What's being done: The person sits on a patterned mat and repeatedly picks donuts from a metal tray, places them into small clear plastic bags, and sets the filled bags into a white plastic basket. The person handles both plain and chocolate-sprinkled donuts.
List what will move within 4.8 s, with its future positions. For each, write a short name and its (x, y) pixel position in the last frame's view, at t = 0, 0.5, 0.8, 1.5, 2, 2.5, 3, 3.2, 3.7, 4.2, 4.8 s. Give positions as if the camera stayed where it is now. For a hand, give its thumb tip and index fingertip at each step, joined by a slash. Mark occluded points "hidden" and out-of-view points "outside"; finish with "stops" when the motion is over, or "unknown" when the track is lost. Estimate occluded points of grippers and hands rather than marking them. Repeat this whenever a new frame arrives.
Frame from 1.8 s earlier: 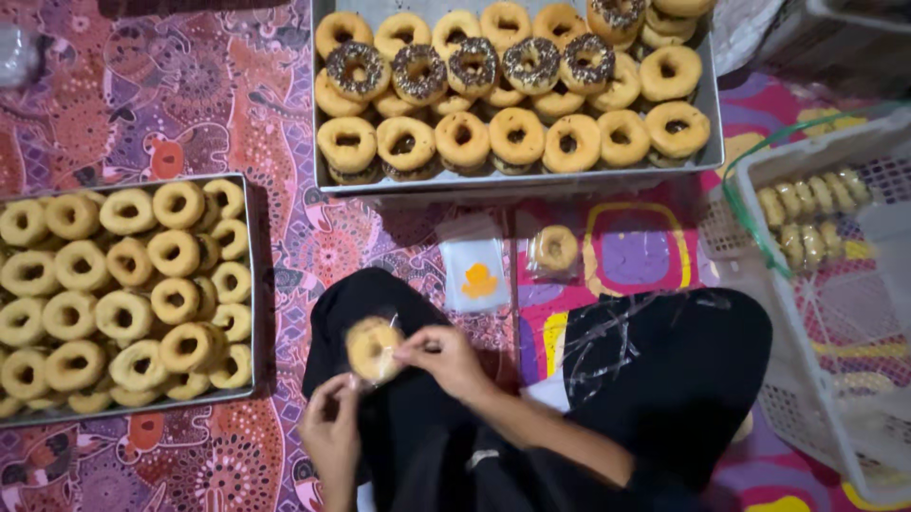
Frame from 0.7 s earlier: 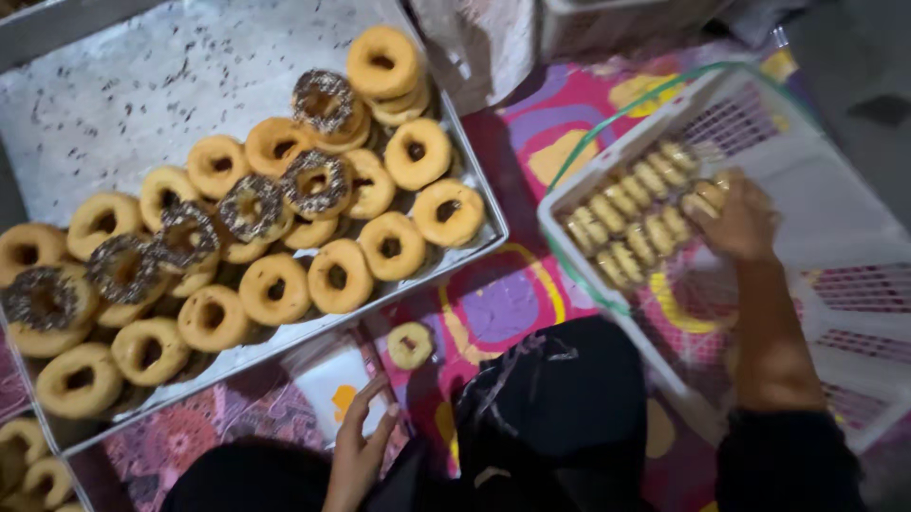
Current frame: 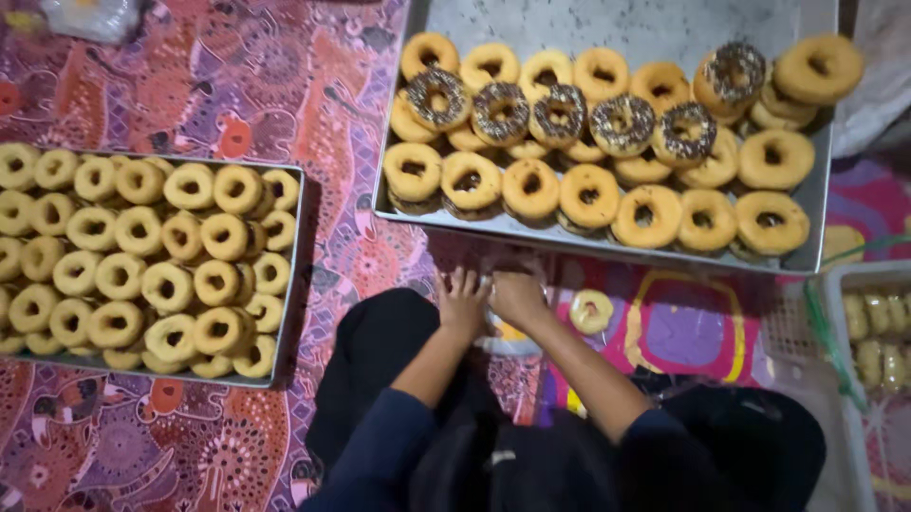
chocolate-sprinkled donut: (685, 132) (685, 132) (704, 131) (585, 424) (535, 354) (514, 333) (527, 379) (541, 476) (450, 407) (383, 357) (604, 312)
clear plastic bag with yellow logo: (504, 321) (471, 306) (459, 265) (505, 313) (518, 322) (506, 309) (525, 372) (540, 457) (452, 401) (383, 357) (604, 311)
left hand: (498, 339)/(485, 275) (437, 271)/(461, 266) (419, 253)/(459, 229) (457, 299)/(490, 262) (521, 322)/(541, 289) (514, 320)/(543, 304) (519, 406)/(509, 369) (529, 423)/(546, 417) outside (376, 403)/(370, 398) (506, 335)/(483, 284)
right hand: (490, 297)/(494, 288) (483, 382)/(463, 349) (673, 151)/(790, 89) (573, 458)/(733, 425) (534, 409)/(614, 382) (528, 384)/(571, 317) (555, 391)/(551, 374) (567, 460)/(554, 434) outside/(526, 462) (436, 369)/(434, 370) (598, 303)/(625, 291)

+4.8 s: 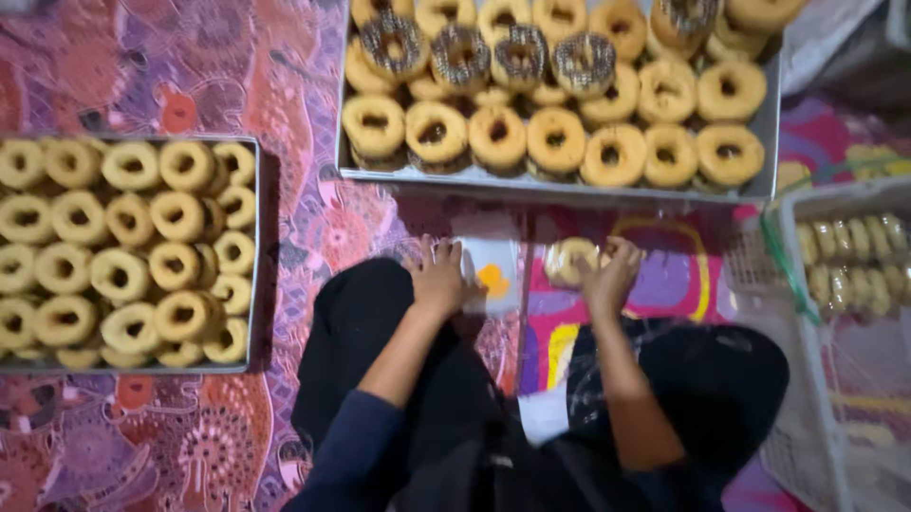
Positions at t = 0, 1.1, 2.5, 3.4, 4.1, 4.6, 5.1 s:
bagged pale donut: (561, 269) (561, 269) (561, 269) (561, 269) outside (845, 343) hidden
chocolate-sprinkled donut: (574, 262) (573, 264) (573, 264) (573, 264) outside (846, 344) hidden
chocolate-sprinkled donut: (584, 63) (591, 81) hidden (503, 323) outside (853, 352) hidden
clear plastic bag with yellow logo: (574, 262) (573, 264) (573, 264) (573, 264) outside (846, 344) hidden
clear plastic bag with yellow logo: (487, 274) (442, 210) hidden (501, 321) (898, 367) (831, 350) hidden
clear plastic bag with yellow logo: hidden hidden (485, 268) (485, 268) (485, 268) (485, 268) (483, 287)
left hand: (482, 293)/(454, 245) (403, 203)/(440, 188) (547, 475)/(562, 469) (467, 340)/(465, 330) (601, 370)/(599, 325) (502, 335)/(505, 310) (482, 301)/(457, 241)
right hand: (567, 253)/(592, 239) (571, 123)/(649, 28) (584, 411)/(573, 376) (521, 325)/(522, 310) (846, 391)/outside (821, 355)/(842, 337) (468, 260)/(467, 254)

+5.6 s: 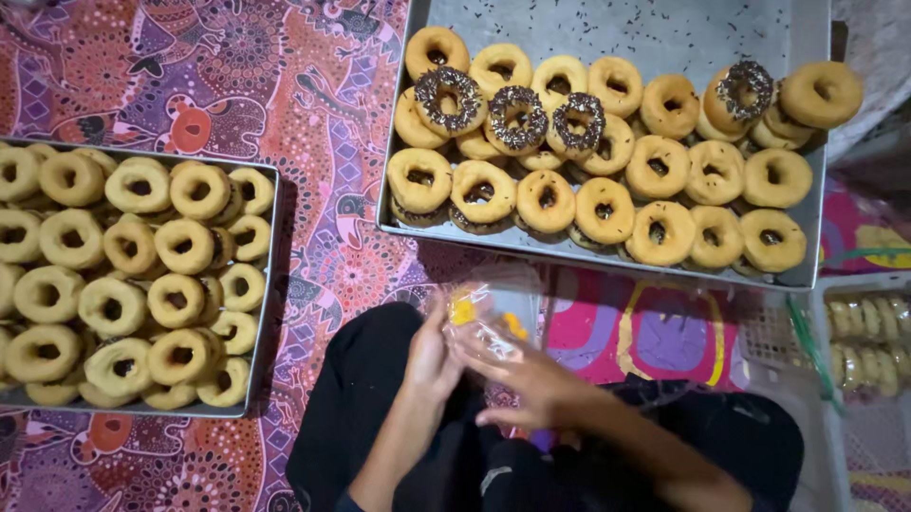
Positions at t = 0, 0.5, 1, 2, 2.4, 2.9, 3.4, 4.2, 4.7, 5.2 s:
chocolate-sprinkled donut: (576, 124) (571, 141) (545, 350) (603, 499) (531, 468) (453, 435) (500, 349) (592, 324) hidden hidden
chocolate-sprinkled donut: (515, 118) (515, 118) (515, 118) (515, 118) (515, 118) (515, 118) (515, 118) (515, 118) (522, 127) (602, 392)
clear plastic bag with yellow logo: (477, 319) (357, 337) (489, 318) (601, 480) (530, 459) (453, 435) (500, 349) (592, 324) hidden hidden
clear plastic bag with yellow logo: hidden (498, 324) (498, 324) (498, 324) (498, 324) (498, 324) (498, 324) (500, 330) (423, 270) (521, 350)
left hand: (435, 297)/(468, 290) (331, 315)/(359, 293) (439, 288)/(488, 270) (587, 431)/(614, 427) outside (415, 435)/(419, 435) (458, 420)/(446, 386) (473, 306)/(443, 287) (387, 271)/(416, 243) (480, 337)/(513, 303)
right hand: (492, 379)/(478, 341) (562, 195)/(645, 100) (559, 388)/(658, 304) (656, 473)/(650, 444) (661, 477)/(659, 405) (500, 390)/(484, 392) (527, 354)/(532, 337) (509, 329)/(501, 298) (495, 169)/(568, 84) (582, 429)/(723, 419)

